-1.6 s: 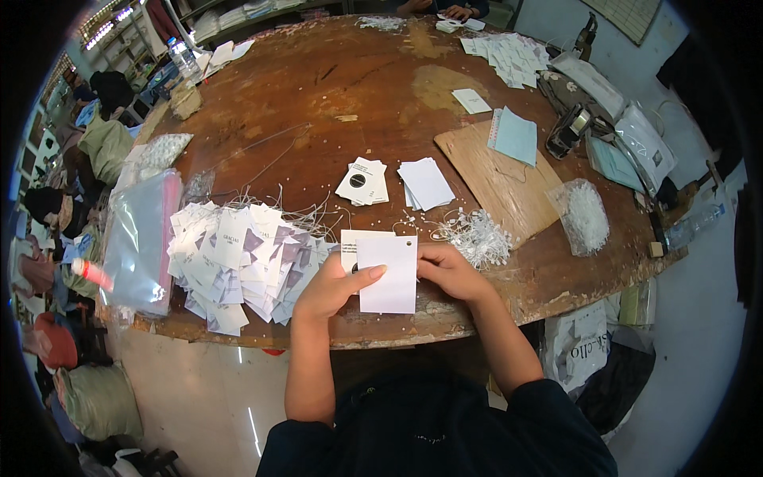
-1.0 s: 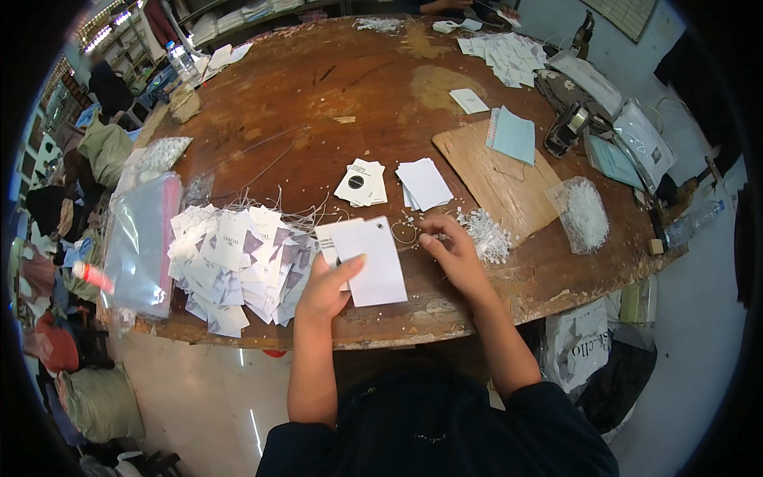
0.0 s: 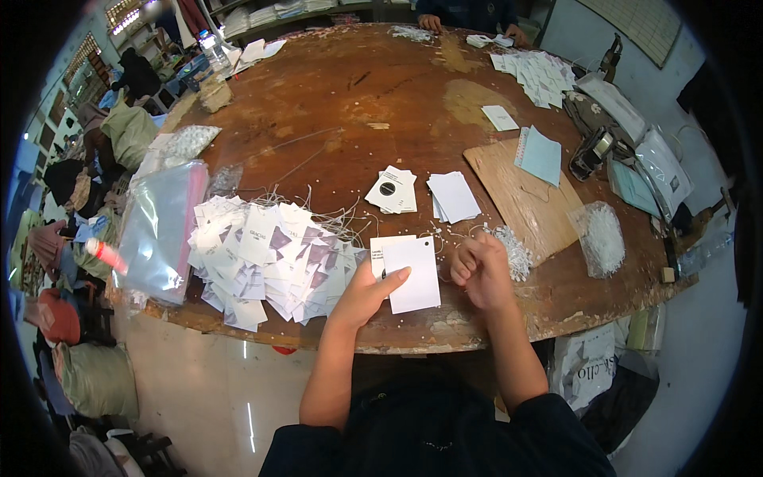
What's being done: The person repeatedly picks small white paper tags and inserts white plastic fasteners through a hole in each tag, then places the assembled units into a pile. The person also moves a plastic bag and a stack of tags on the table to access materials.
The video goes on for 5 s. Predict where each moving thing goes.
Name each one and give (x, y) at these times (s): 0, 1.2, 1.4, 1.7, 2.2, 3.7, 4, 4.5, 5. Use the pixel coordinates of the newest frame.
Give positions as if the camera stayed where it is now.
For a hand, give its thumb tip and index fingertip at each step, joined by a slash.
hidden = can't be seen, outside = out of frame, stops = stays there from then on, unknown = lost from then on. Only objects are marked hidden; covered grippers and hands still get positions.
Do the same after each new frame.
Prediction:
pair of white paper tags: (408, 272) (427, 273) (421, 268) (417, 268) (420, 271) (414, 274) (414, 272) (408, 270) (267, 236)
white string fastener: (475, 233) (447, 242) (450, 240) (446, 245) (450, 245) (434, 247) (433, 248) hidden hidden
left hand: (407, 268)/(407, 248) (405, 259)/(407, 251) (398, 257)/(401, 251) (394, 256)/(395, 248) (397, 258)/(398, 249) (412, 266)/(408, 260) (421, 272)/(415, 262) (420, 285)/(428, 274) (292, 244)/(277, 225)
right hand: (468, 242)/(475, 260) (449, 243)/(437, 251) (455, 241)/(442, 247) (441, 248)/(434, 249) (446, 247)/(440, 246) (434, 257)/(437, 256) (436, 256)/(439, 254) (432, 258)/(435, 267) (458, 226)/(467, 218)

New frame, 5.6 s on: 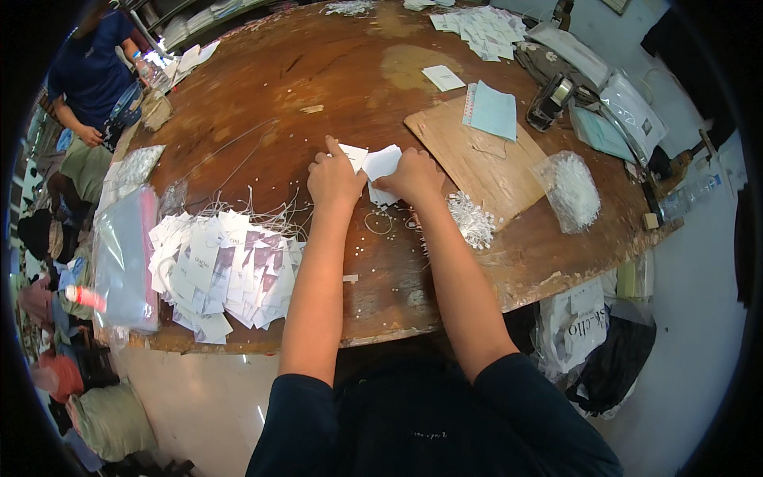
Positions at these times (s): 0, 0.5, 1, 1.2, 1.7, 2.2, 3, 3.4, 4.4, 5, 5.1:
stack of tags with black circle logo: (348, 161) (348, 159) (358, 122) (364, 92) (391, 43) stops
stack of plain white tags: (384, 169) (381, 169) (410, 116) (424, 82) (436, 57) (430, 46) stops
small stack of cream tags: (442, 78) (442, 78) (442, 78) (442, 78) (442, 78) (442, 78) (434, 77) (439, 77) (392, 39) stops
left hand: (364, 174)/(324, 140) (364, 176)/(324, 139) (368, 137)/(337, 103) (373, 109)/(344, 77) (396, 57)/(374, 33) (401, 51)/(375, 34) (362, 163)/(343, 137) (360, 168)/(345, 144) unknown
right hand: (377, 188)/(408, 159) (377, 176)/(403, 157) (417, 109)/(421, 107) (431, 79)/(438, 79) (443, 60)/(445, 60) (432, 60)/(455, 54) (429, 99)/(437, 84) (431, 93)/(453, 82) (408, 42)/(403, 39) (407, 55)/(398, 47) (399, 92)/(394, 82)

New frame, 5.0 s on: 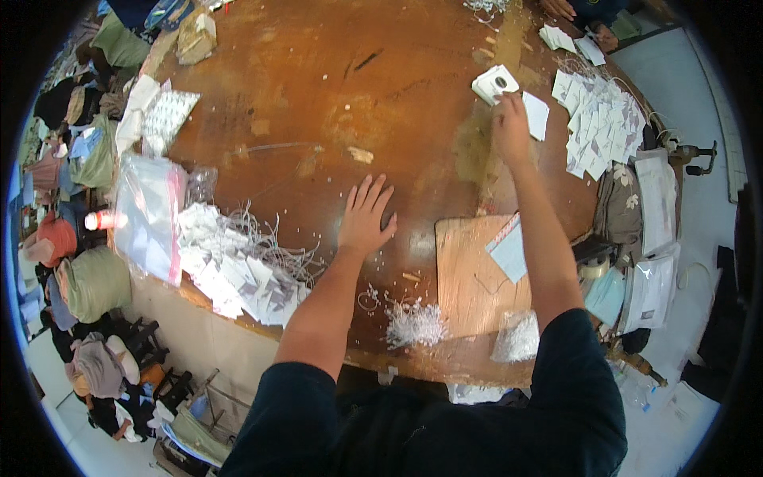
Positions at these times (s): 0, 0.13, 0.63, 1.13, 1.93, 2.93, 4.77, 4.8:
bunch of loose white plastic fasteners: (416, 323) (416, 323) (412, 320) (394, 314) (402, 314) (428, 322) (478, 323) (479, 320)
clear bag of white fasteners: (517, 336) (517, 336) (517, 336) (517, 336) (517, 336) (517, 336) (515, 317) (514, 317)
left hand: (392, 217)/(389, 188) (393, 213)/(391, 185) (393, 248)/(392, 221) (374, 316)/(385, 304) (383, 311)/(386, 305) (420, 329)/(422, 323) (471, 324)/(477, 310) (471, 322)/(477, 306)
right hand: (499, 117)/(496, 102) (460, 170)/(462, 157) (402, 326)/(428, 301) (401, 323)/(404, 309) (407, 317)/(411, 305) (420, 325)/(429, 315) (513, 323)/(521, 320) (512, 325)/(520, 319)

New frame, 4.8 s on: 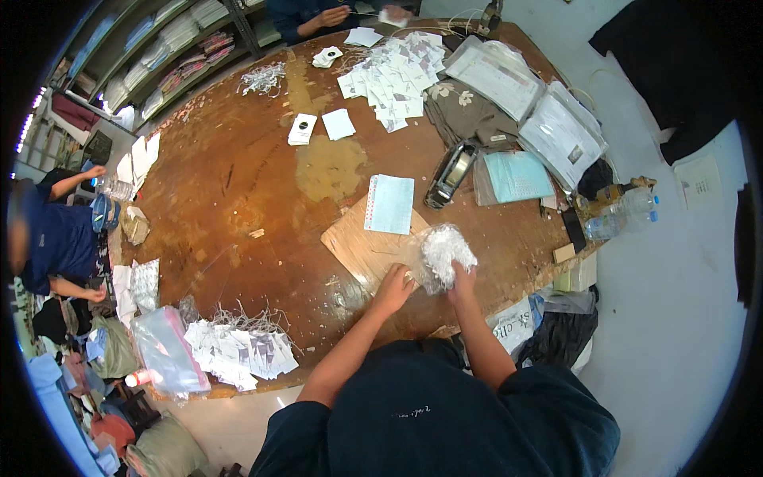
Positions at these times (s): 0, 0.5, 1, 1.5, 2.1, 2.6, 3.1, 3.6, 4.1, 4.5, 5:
clear bag of white fasteners: (446, 254) (333, 148) (291, 90) stops
large pile of strung tags: (241, 351) (241, 351) (241, 351) (241, 351) (247, 339) (251, 337) (267, 330) (271, 325) (271, 325) (283, 343) (283, 343)
stack of clear bags with pink strip: (169, 351) (169, 351) (169, 351) (169, 351) (169, 351) (169, 351) (169, 351) (169, 351) (169, 351) (168, 349) (135, 367)
left hand: (410, 282)/(407, 268) (351, 249)/(342, 237) (345, 255)/(340, 244) (356, 305)/(350, 294) (215, 354)/(204, 353) (218, 335)/(202, 336) (238, 323)/(219, 324) (229, 345)/(225, 347) (202, 382)/(212, 387) (189, 365)/(195, 358) (124, 374)/(127, 360)
right hand: (452, 261)/(460, 253) (343, 146)/(349, 137) (338, 218)/(339, 210) (366, 312)/(356, 290) (328, 328)/(338, 297) (286, 340)/(295, 312) (302, 337)/(310, 307) (302, 334)/(312, 306) (306, 331)/(317, 304) (305, 331)/(320, 305) (298, 320)/(314, 301)

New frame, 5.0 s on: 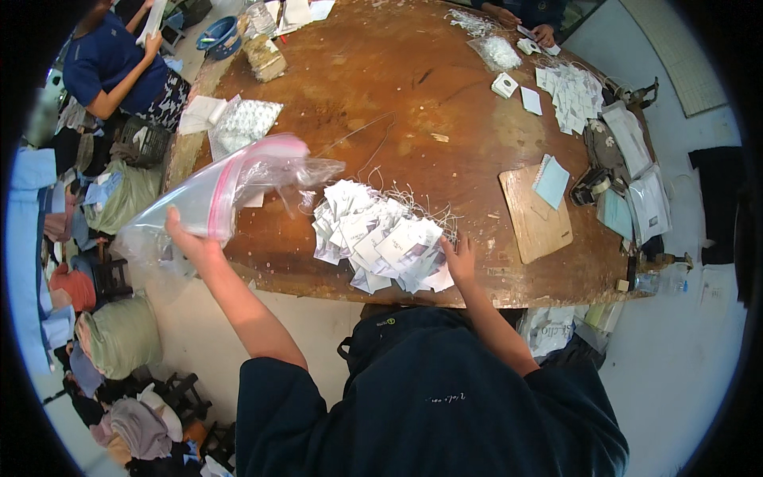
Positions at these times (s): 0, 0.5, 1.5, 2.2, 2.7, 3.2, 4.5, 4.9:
stack of clear bags with pink strip: (215, 200) (310, 191) (419, 76) (408, 67) (404, 71) (406, 69) stops
clear bag of white tags: hidden hidden hidden hidden hidden hidden (250, 287) (214, 262)
left hand: (171, 208)/(179, 195) (170, 183)/(180, 152) (366, 70)/(356, 79) (341, 98)/(335, 98) (322, 97)/(320, 99) (341, 102)/(338, 106) (234, 319)/(233, 314) (197, 292)/(201, 289)
right hand: (441, 240)/(458, 230) (471, 187)/(415, 196) (457, 102)/(457, 90) (450, 122)/(457, 109) (458, 190)/(468, 171) (428, 102)/(421, 108) (417, 214)/(417, 203) (325, 187)/(312, 165)

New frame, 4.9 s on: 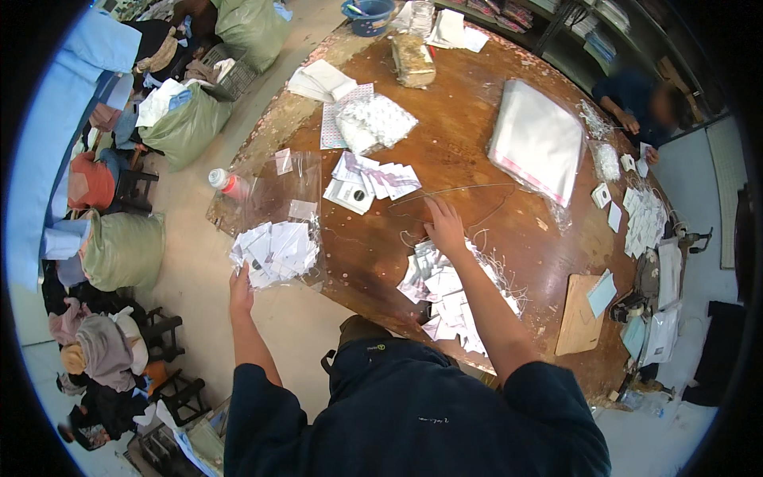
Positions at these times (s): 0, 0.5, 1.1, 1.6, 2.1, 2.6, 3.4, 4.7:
clear bag of white tags: (278, 242) (279, 225) (276, 218) stops
bunch of purple and white tags: (380, 176) (369, 173) (367, 174) (359, 164) (359, 174) (360, 179) (543, 297) (605, 256)
few tags with black circle logo: (349, 196) (349, 196) (359, 201) (362, 203) (363, 209) (358, 216) (358, 218) (520, 274)
left hand: (245, 263)/(248, 260) (263, 252)/(244, 247) (353, 188)/(342, 172) (366, 206)/(331, 189) (367, 210)/(336, 197) (363, 219)/(340, 197) (352, 227)/(351, 211) (518, 267)/(523, 251)
right hand: (431, 224)/(430, 199) (408, 188)/(395, 168) (403, 195)/(399, 180) (372, 178)/(377, 163) (364, 190)/(376, 179) (365, 198)/(366, 187) (528, 304)/(544, 307) (588, 249)/(588, 247)

